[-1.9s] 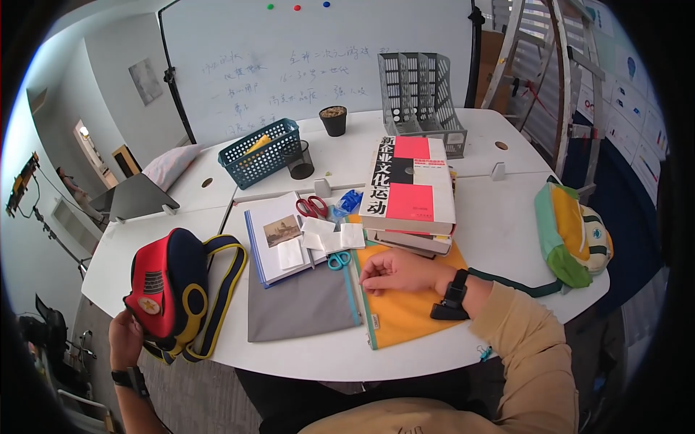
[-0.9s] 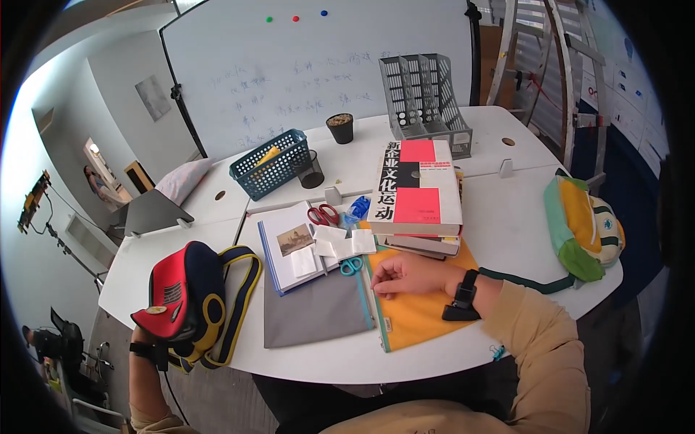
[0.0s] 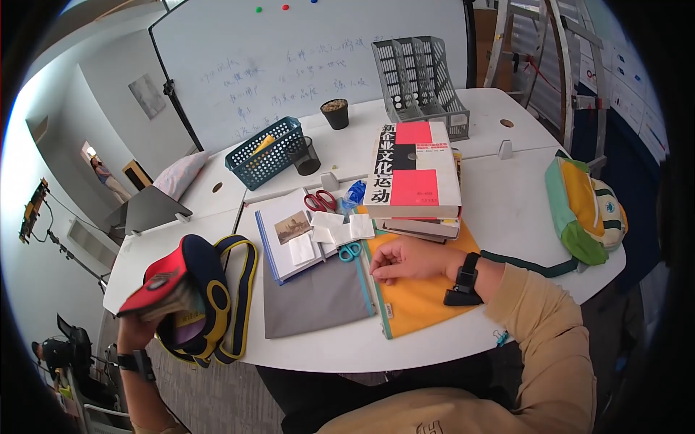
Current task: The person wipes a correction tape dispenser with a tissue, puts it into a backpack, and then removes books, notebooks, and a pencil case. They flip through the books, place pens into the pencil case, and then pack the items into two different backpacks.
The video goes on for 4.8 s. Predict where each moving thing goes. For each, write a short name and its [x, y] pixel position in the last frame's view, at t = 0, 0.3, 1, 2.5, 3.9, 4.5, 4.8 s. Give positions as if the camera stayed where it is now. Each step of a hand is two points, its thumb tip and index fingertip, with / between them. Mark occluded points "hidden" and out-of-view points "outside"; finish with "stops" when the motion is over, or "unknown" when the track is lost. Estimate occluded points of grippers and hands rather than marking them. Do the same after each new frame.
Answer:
red and navy backpack: [182, 298] [185, 290] [205, 334] [205, 334] [191, 293] stops
gray-lavender book: [163, 299] [160, 319] [227, 250] [351, 192] stops
orange and blue book: hidden hidden [254, 269] [331, 251] stops
worn coverless white book: hidden hidden [263, 277] [234, 190] [309, 228] stops
worn yellowish book: hidden hidden [273, 272] [189, 186] [281, 214] stops
left hand: [153, 309]/[151, 286] [135, 327]/[136, 318] [182, 265]/[199, 251] [188, 202]/[177, 201] [181, 318]/[176, 312] [190, 313]/[183, 288] [183, 310]/[179, 286]

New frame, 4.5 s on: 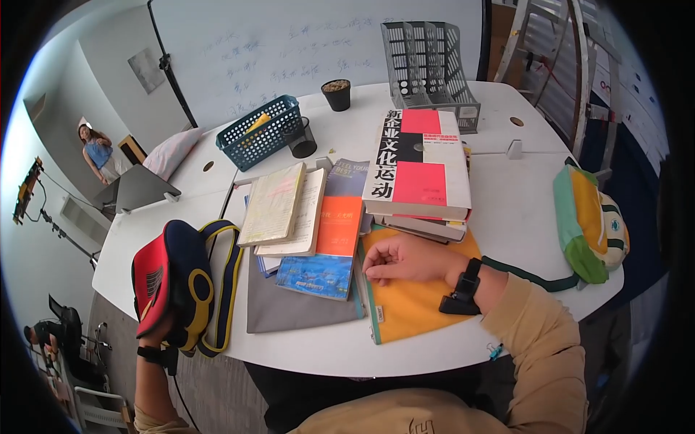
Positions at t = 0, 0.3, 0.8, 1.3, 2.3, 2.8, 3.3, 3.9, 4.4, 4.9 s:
purple children's book: hidden hidden hidden [140, 256] [109, 188] [311, 210] [302, 93] [339, 175] stops
left hand: [173, 301]/[166, 275] [165, 298]/[162, 272] [155, 308]/[152, 285] [107, 283]/[120, 267] [73, 253]/[79, 230] [269, 208]/[268, 200] [247, 115]/[270, 113] [213, 331]/[204, 331] [171, 292]/[171, 274] [182, 268]/[184, 255]

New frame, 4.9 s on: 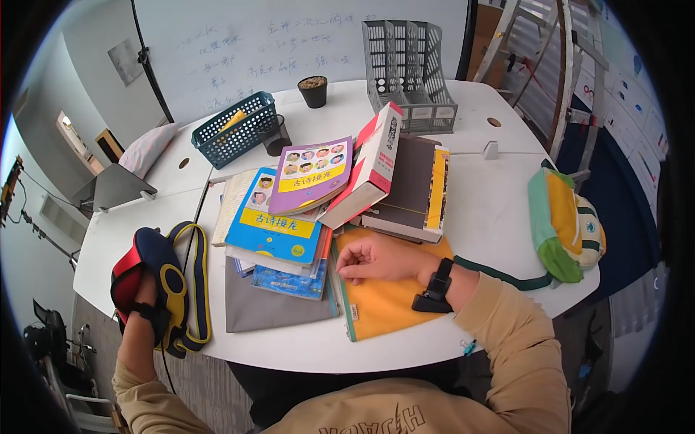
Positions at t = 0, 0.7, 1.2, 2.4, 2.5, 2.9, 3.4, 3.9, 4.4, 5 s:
red and navy backpack: [154, 282] [137, 287] [154, 296] stops
blue children's book: [276, 219] [276, 219] [276, 219] [278, 220] [278, 221] [281, 222] [280, 216] [283, 211] [286, 205] [286, 205]
white translucent document pouch: [269, 261] [269, 261] [269, 261] [279, 262] [280, 264] [287, 264] [283, 260] [278, 257] [236, 220] [230, 221]
translucent teal pencil case: hidden hidden [124, 304] [295, 193] stops
thick red, white and black book: [367, 165] [367, 165] [367, 165] [367, 165] [367, 165] [367, 165] [367, 165] [365, 169] [395, 156] [419, 147]
left hand: [160, 269]/[161, 255] [128, 264]/[127, 255] [129, 314]/[133, 277] [264, 206]/[244, 197] [265, 211]/[246, 203] [257, 212]/[255, 210] [245, 206]/[249, 207] [252, 209]/[255, 208] [211, 191]/[218, 198] [210, 199]/[197, 190]
right hand: [343, 276]/[341, 275] [341, 275]/[340, 274] [342, 275]/[340, 274] [341, 273]/[338, 272] [341, 273]/[339, 272] [339, 253]/[340, 258] [340, 264]/[342, 262] [367, 151]/[396, 127] [411, 128]/[435, 106] [445, 149]/[456, 129]

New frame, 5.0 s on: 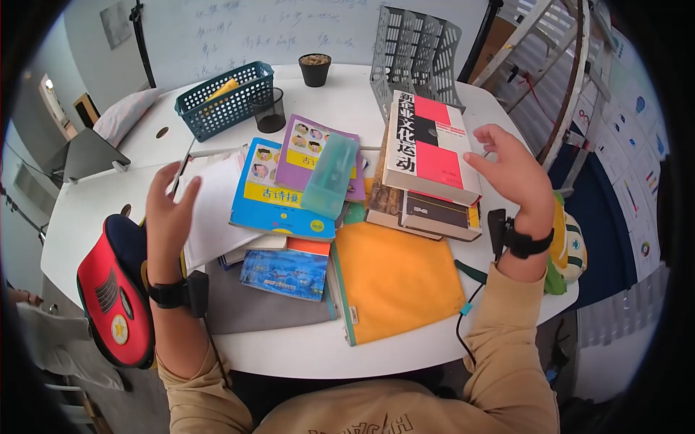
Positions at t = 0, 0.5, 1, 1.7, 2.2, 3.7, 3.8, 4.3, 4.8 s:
blue children's book: [282, 192] [290, 196] [291, 195] [285, 187] [256, 185] [304, 180] [306, 184] [266, 171] [260, 171]
white translucent document pouch: [217, 206] [192, 207] stops
translucent teal pencil case: [330, 176] [335, 169] [354, 164] [365, 155] stops
left hand: [196, 179]/[180, 166] [287, 237]/[256, 175] [280, 238]/[260, 175] [254, 199]/[244, 170] [201, 197]/[189, 174] [251, 197]/[250, 168] [246, 183]/[266, 167] [260, 229]/[253, 196] [250, 223]/[257, 189]
right hand: [467, 155]/[478, 136] [331, 246]/[317, 207] [334, 243]/[319, 206] [330, 227]/[316, 208] [325, 200]/[327, 179] [359, 184]/[326, 180] [355, 189]/[320, 187] [353, 191]/[314, 194] [346, 195]/[305, 201]

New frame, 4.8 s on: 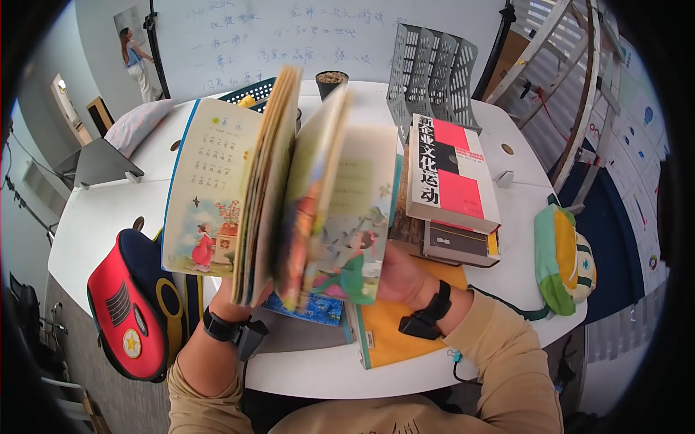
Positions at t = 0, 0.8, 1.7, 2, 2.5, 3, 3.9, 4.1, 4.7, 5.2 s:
blue children's book: [279, 195] [287, 201] [335, 207] [310, 180] [310, 179] [308, 182] [306, 197] [306, 198] [308, 192] [307, 192]
left hand: [271, 251]/[277, 215] [293, 260]/[285, 217] [287, 224]/[286, 199] [274, 217]/[265, 190] [269, 219]/[247, 185] [272, 220]/[251, 188] [273, 219]/[257, 196] [273, 218]/[257, 196] [271, 220]/[256, 196] [272, 224]/[252, 194]
right hand: [368, 225]/[326, 229] [380, 220]/[321, 225] [408, 216]/[335, 212] [376, 222]/[338, 241] [374, 222]/[346, 236] [361, 230]/[344, 238] [360, 231]/[346, 246] unknown

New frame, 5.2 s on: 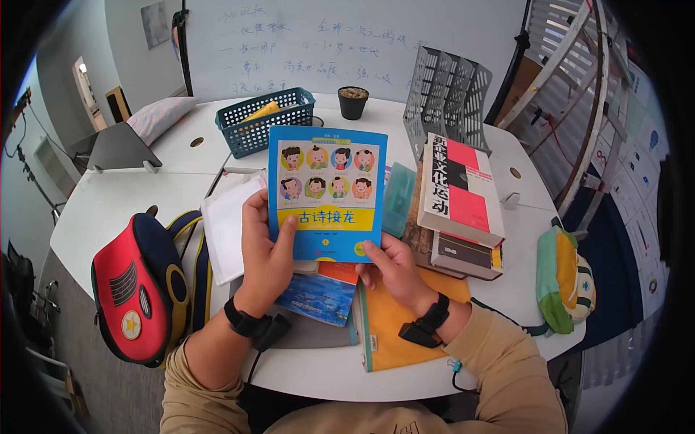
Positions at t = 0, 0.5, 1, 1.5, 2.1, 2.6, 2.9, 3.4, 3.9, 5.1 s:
worn yellowish book: hidden hidden hidden hidden [287, 199] [270, 196] [279, 199] [278, 205] [278, 209] [292, 210]
blue children's book: [326, 195] [319, 210] [320, 199] [340, 200] [370, 205] stops
white translucent document pouch: [228, 226] [228, 226] [228, 226] [228, 226] [234, 222] [236, 199] [238, 200] [228, 197] [219, 193] [233, 201]
left hand: [293, 220]/[277, 189] [271, 213]/[250, 183] [296, 247]/[282, 206] [308, 242]/[310, 210] [283, 242]/[272, 211] [245, 213]/[243, 189] [245, 211]/[248, 187] [237, 206]/[244, 183] [224, 205]/[226, 177] [292, 226]/[274, 194]
right hand: [367, 243]/[354, 244] [361, 247]/[348, 254] [363, 241]/[351, 225] [358, 247]/[350, 271] [367, 236]/[351, 269] [386, 228]/[355, 275] [384, 228]/[340, 265] [382, 230]/[340, 267] [380, 231]/[340, 268] [367, 243]/[341, 272]

